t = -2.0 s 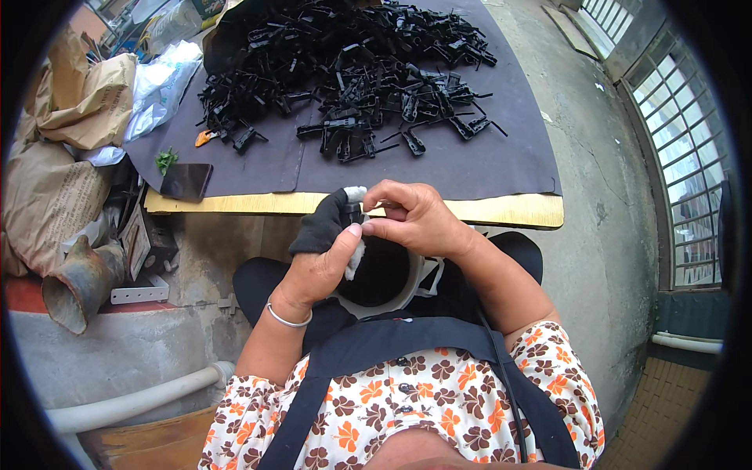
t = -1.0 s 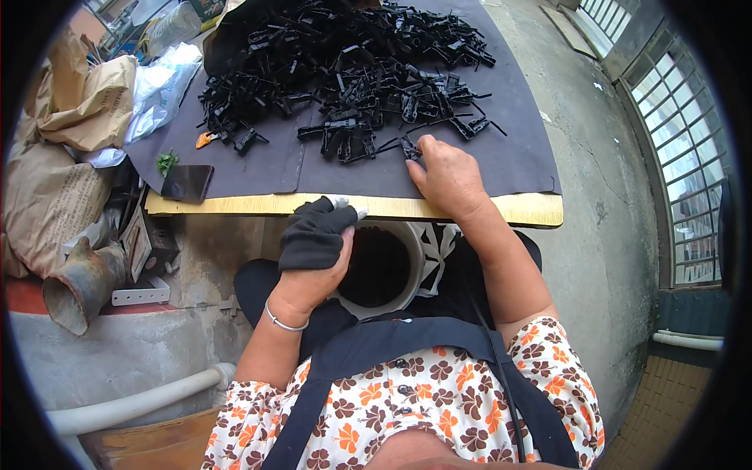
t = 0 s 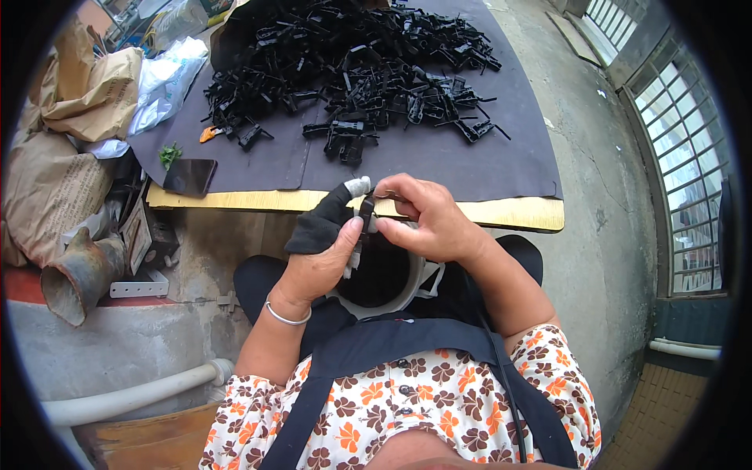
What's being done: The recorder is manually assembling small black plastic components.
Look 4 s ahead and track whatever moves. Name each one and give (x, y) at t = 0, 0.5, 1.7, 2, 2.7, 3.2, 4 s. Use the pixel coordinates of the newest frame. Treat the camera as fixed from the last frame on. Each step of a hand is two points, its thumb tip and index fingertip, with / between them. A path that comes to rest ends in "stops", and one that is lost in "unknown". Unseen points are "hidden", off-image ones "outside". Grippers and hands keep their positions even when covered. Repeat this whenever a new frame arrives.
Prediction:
small metal trimming tool: (392, 199) hidden (394, 215) (395, 208) (399, 192) hidden hidden
small black plastic part: (386, 186) (386, 186) (386, 186) (386, 186) (379, 192) (359, 198) (368, 210)
left hand: (363, 221)/(366, 189) (367, 223)/(371, 194) (364, 225)/(367, 199) (364, 228)/(375, 210) (355, 231)/(356, 209) (364, 207)/(362, 177) (367, 217)/(371, 187)
right hand: (379, 235)/(379, 211) (376, 211)/(390, 218) (380, 225)/(384, 215) (375, 226)/(388, 227) (385, 208)/(390, 194) (381, 230)/(380, 203) (371, 210)/(380, 220)

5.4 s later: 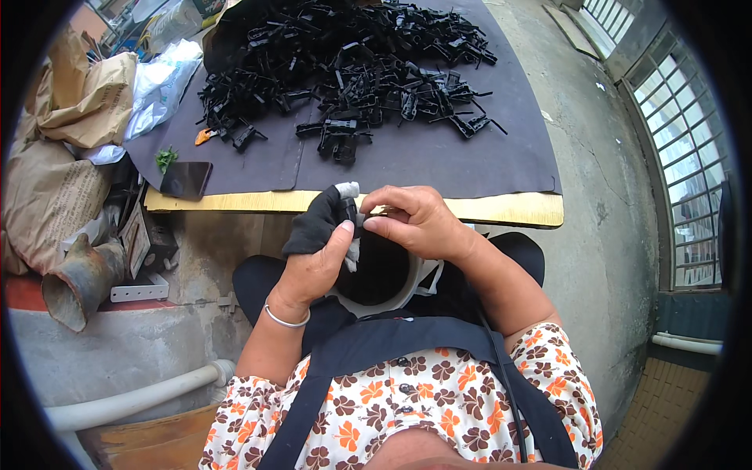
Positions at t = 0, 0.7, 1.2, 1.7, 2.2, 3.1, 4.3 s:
small metal trimming tool: (378, 214) (363, 163) (355, 136) (365, 178) (380, 242) hidden (364, 217)
small black plastic part: hidden hidden (344, 136) (374, 205) (352, 198) (347, 210) (329, 206)
left hand: (348, 221)/(350, 189) (349, 228)/(349, 203) (344, 218)/(346, 200) (363, 212)/(370, 187) (355, 207)/(349, 174) (353, 223)/(355, 191) (332, 218)/(334, 181)
right hand: (369, 227)/(369, 211) (347, 219)/(354, 240) (355, 145)/(363, 129) (364, 169)/(362, 189) (354, 243)/(354, 230) (357, 214)/(365, 221) (371, 225)/(368, 214)

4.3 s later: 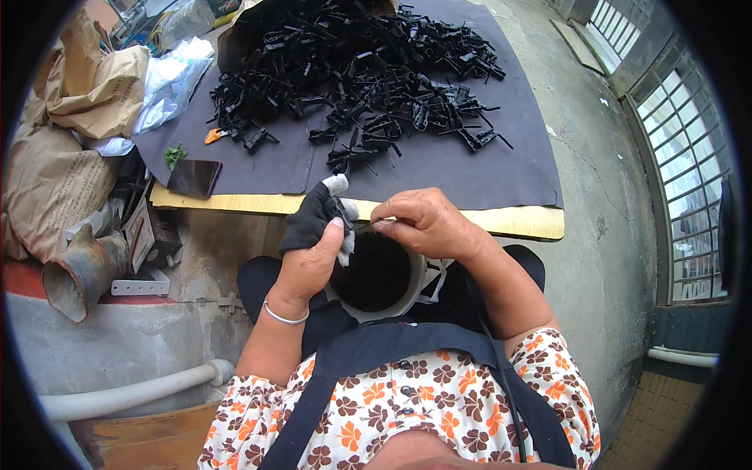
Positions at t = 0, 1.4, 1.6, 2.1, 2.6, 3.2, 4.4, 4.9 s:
small metal trimming tool: (371, 223) (425, 156) (446, 141) (402, 193) (372, 274) hidden hidden (370, 223)
small black plastic part: (376, 142) (395, 166) (405, 155) (349, 208) (361, 216) (363, 219) hidden (336, 205)
left hand: (340, 224)/(343, 188) (356, 214)/(358, 190) (354, 217)/(355, 179) (341, 195)/(350, 179) (351, 216)/(357, 187) (372, 233)/(371, 194) (362, 227)/(364, 194) (344, 216)/(346, 186)
right hand: (378, 232)/(375, 221) (425, 157)/(432, 157) (436, 145)/(446, 150) (382, 218)/(388, 202) (363, 271)/(364, 253) (374, 224)/(388, 227) (362, 218)/(372, 230) (376, 229)/(372, 218)

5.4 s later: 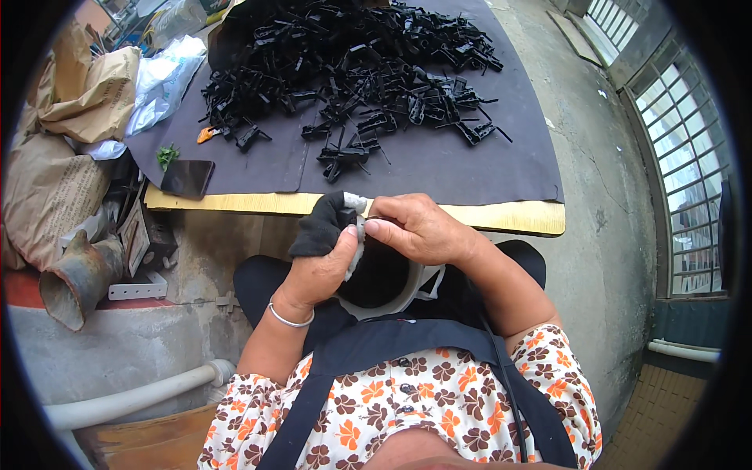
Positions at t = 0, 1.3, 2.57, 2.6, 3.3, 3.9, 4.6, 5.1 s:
small metal trimming tool: hidden hidden hidden hidden hidden (375, 218) (388, 174) (397, 146)
small black plastic part: (333, 170) (375, 182) (364, 213) (364, 213) (350, 203) (338, 195) (352, 216) hidden
small black plastic part: (331, 154) (380, 170) (371, 164) stops
left hand: (354, 229)/(357, 208) (360, 183)/(376, 160) (370, 214)/(371, 180) (370, 214)/(371, 180) (366, 214)/(368, 189) (346, 206)/(349, 178) (357, 226)/(365, 203) (363, 242)/(365, 225)
right hand: (366, 226)/(378, 227) (398, 176)/(384, 153) (374, 204)/(390, 212) (373, 203)/(389, 213) (369, 203)/(379, 222) (380, 224)/(377, 213) (363, 217)/(374, 230) (383, 150)/(394, 145)

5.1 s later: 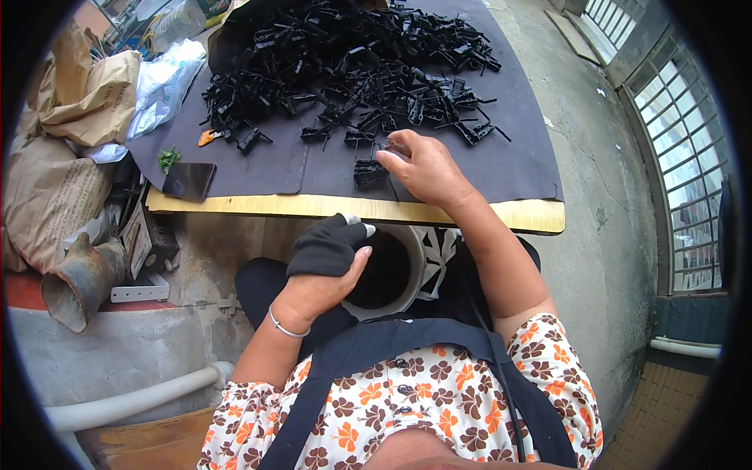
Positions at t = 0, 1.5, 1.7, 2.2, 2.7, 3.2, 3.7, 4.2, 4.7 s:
small metal trimming tool: (395, 147) (373, 208) (374, 221) (387, 211) (386, 188) (384, 167) hidden hidden hidden
small black plastic part: (370, 179) (344, 209) (333, 203) (353, 216) (354, 216) hidden hidden hidden hidden
small black plastic part: (369, 167) (369, 167) (369, 167) (369, 167) (369, 167) (371, 166) (352, 198) (358, 209) (349, 211)
left hand: (363, 243)/(365, 226) (358, 219)/(354, 189) (344, 214)/(345, 186) (357, 229)/(365, 207) (359, 228)/(363, 206) (351, 231)/(352, 210) (355, 210)/(355, 176) (364, 219)/(366, 192) (360, 217)/(356, 187)
right hand: (381, 151)/(392, 146) (367, 218)/(372, 217) (378, 227)/(373, 211) (369, 221)/(383, 220) (365, 219)/(379, 225) (374, 183)/(385, 174) (372, 221)/(370, 193) (367, 213)/(382, 217) (365, 213)/(374, 216)

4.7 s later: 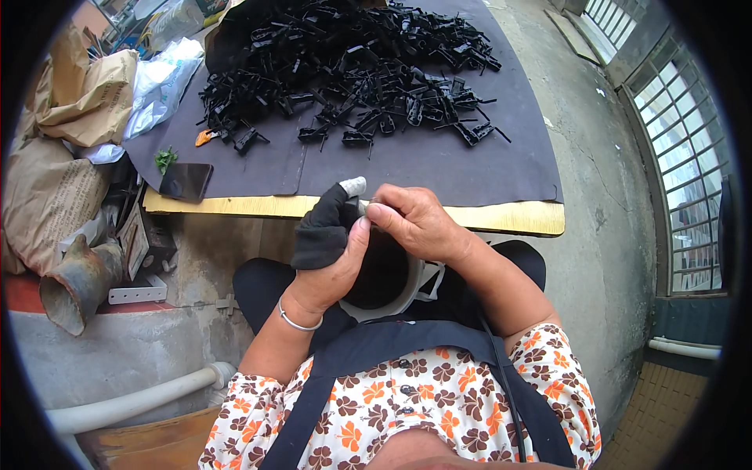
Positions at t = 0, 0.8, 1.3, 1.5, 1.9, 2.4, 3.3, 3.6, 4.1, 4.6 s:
small metal trimming tool: hidden hidden hidden hidden (452, 147) (410, 188) hidden hidden (401, 199) hidden
small black plastic part: (466, 135) (466, 135) (466, 135) (437, 149) (398, 179) stops
small black plastic part: (483, 130) (483, 130) (486, 129) (455, 146) (420, 165) (386, 191) (373, 213) (368, 222) (373, 207) (381, 211)
left hand: (361, 218)/(357, 188) (365, 223)/(369, 204) (361, 247)/(360, 225) (363, 234)/(362, 219) (370, 224)/(370, 200) (378, 206)/(369, 175) (392, 303)/(403, 296) (375, 217)/(377, 211) (377, 219)/(379, 204) (381, 222)/(376, 203)
right hand: (367, 214)/(375, 217) (370, 219)/(378, 223) (468, 128)/(478, 121) (450, 145)/(458, 132) (447, 155)/(451, 145) (410, 188)/(412, 181) (387, 251)/(398, 254) (381, 249)/(386, 228) (385, 208)/(398, 205) (384, 213)/(394, 222)

